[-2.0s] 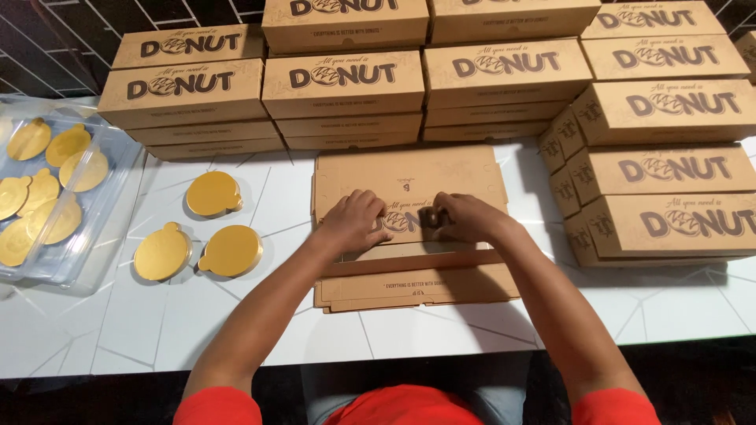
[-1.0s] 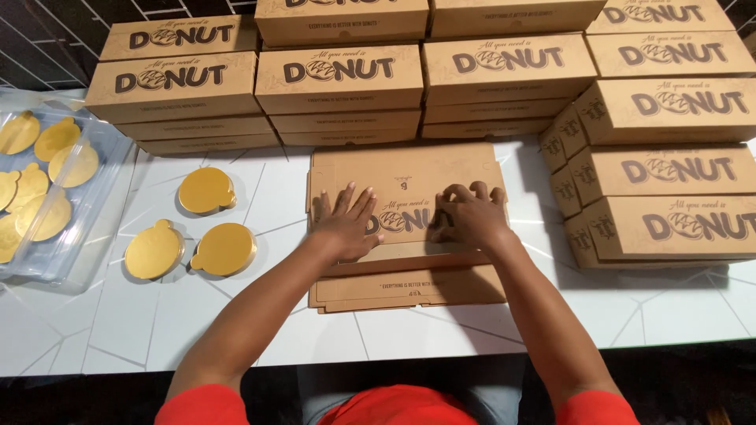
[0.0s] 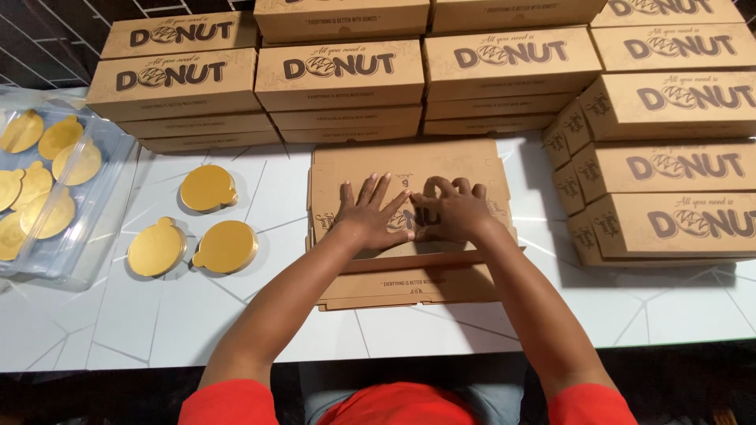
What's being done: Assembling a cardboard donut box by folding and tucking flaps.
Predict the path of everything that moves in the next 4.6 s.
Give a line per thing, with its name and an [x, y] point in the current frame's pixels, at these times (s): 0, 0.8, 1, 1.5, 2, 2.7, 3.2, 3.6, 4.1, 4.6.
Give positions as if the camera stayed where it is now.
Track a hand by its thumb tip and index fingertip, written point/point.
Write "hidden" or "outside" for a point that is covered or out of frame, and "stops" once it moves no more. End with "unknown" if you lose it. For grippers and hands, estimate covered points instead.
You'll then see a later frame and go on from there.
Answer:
left hand: [411, 236]/[404, 194] [403, 239]/[392, 195] [390, 239]/[382, 197] [399, 239]/[386, 195] [365, 235]/[356, 198] [361, 232]/[353, 197] [384, 243]/[381, 205] [366, 281]/[386, 271] [384, 275]/[383, 241] [369, 261]/[375, 241]
right hand: [419, 238]/[418, 198] [418, 232]/[419, 195] [424, 233]/[427, 195] [422, 235]/[424, 197] [463, 234]/[465, 196] [463, 227]/[468, 199] [438, 226]/[435, 207] [463, 261]/[440, 247] [441, 276]/[439, 235] [459, 254]/[446, 231]

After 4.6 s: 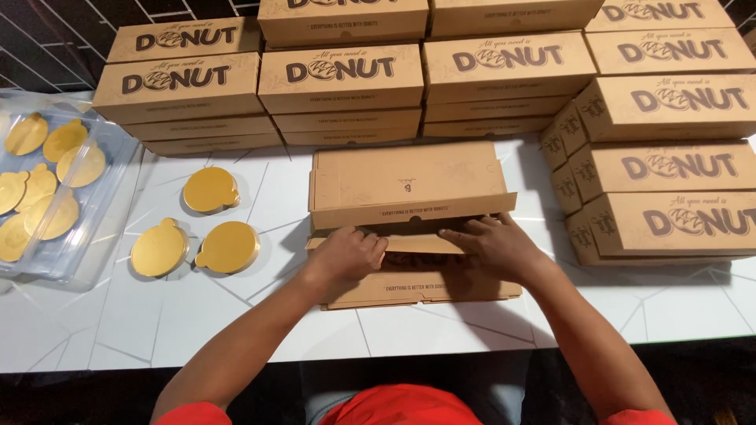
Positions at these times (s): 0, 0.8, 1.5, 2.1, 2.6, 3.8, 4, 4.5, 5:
unfolded cardboard donut box: [412, 228] [409, 200] [408, 202] [409, 202] [409, 203] [408, 201] [409, 202] [411, 201] [412, 219]
left hand: [370, 265]/[375, 244] [381, 197]/[376, 192] [364, 215]/[356, 187] [359, 213]/[349, 187] [369, 212]/[361, 188] [387, 213]/[381, 187] [365, 222]/[352, 192] [347, 237]/[353, 214] [359, 291]/[355, 254]
right hand: [459, 257]/[445, 234] [442, 203]/[457, 185] [441, 210]/[448, 183] [447, 206]/[455, 181] [438, 207]/[442, 181] [412, 215]/[415, 191] [445, 221]/[454, 188] [472, 229]/[472, 209] [477, 284]/[473, 255]

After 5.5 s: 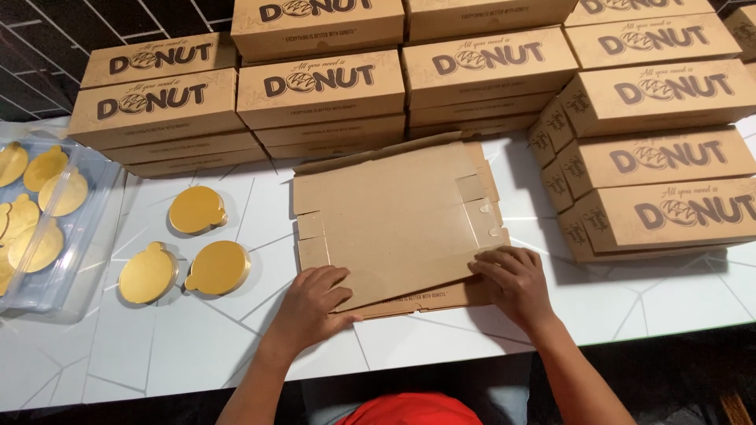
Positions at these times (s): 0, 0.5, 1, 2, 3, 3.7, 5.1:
left hand: [355, 309]/[346, 298] [349, 290]/[353, 262] [351, 288]/[360, 261] [364, 293]/[360, 263] stops
right hand: [483, 270]/[473, 268] [482, 277]/[509, 254] [441, 291]/[465, 253] [468, 271]/[489, 234] [454, 266]/[458, 235] [451, 263]/[458, 235] [455, 251]/[456, 228]

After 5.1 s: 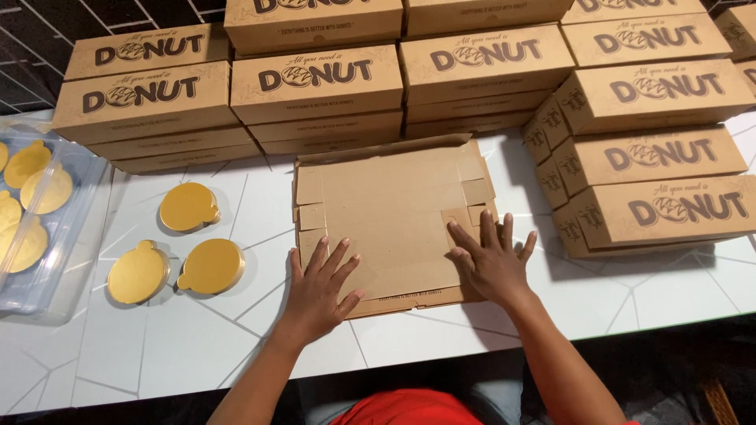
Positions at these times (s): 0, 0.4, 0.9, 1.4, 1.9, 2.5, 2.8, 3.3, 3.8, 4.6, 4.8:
left hand: [364, 292]/[359, 262] [365, 291]/[359, 262] [365, 292]/[359, 261] [365, 291]/[359, 261] [364, 291]/[360, 262] [360, 310]/[357, 273] stops
right hand: [453, 248]/[454, 226] [447, 239]/[447, 215] [437, 216]/[444, 192] [438, 217]/[449, 189] [450, 216]/[453, 197] [456, 176]/[455, 161] [456, 164]/[455, 157] [437, 166]/[432, 144] [442, 164]/[436, 153] [452, 174]/[466, 148] [457, 167]/[450, 156]

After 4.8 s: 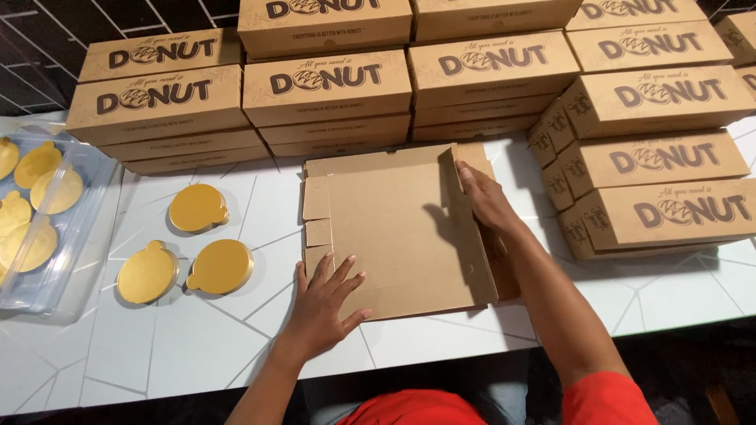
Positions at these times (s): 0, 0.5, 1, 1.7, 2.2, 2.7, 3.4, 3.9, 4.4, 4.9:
left hand: [368, 312]/[364, 277] [368, 313]/[364, 277] [369, 312]/[365, 275] [359, 296]/[357, 276] [318, 177]/[306, 175] [341, 176]/[330, 168] [351, 184]/[339, 168] [349, 185]/[337, 171] [348, 186]/[333, 165] [349, 185]/[336, 162]
right hand: [463, 170]/[456, 159] [429, 172]/[444, 148] [460, 190]/[453, 173] [434, 181]/[446, 156] stops

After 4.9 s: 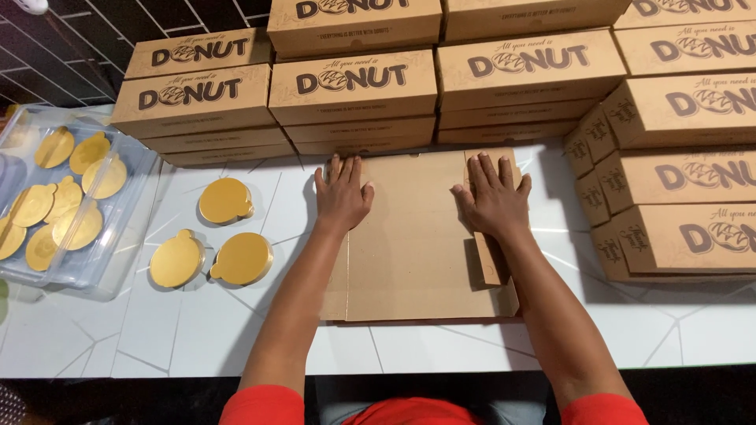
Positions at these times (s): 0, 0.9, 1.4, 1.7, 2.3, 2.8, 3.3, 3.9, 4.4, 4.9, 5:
left hand: [368, 185]/[357, 161] [368, 185]/[357, 163] [369, 184]/[356, 162] [370, 185]/[362, 165] [370, 184]/[362, 164] [370, 184]/[358, 162] [371, 185]/[354, 164] [353, 208]/[332, 178] [359, 206]/[359, 189] [352, 211]/[361, 196] [352, 211]/[361, 196]

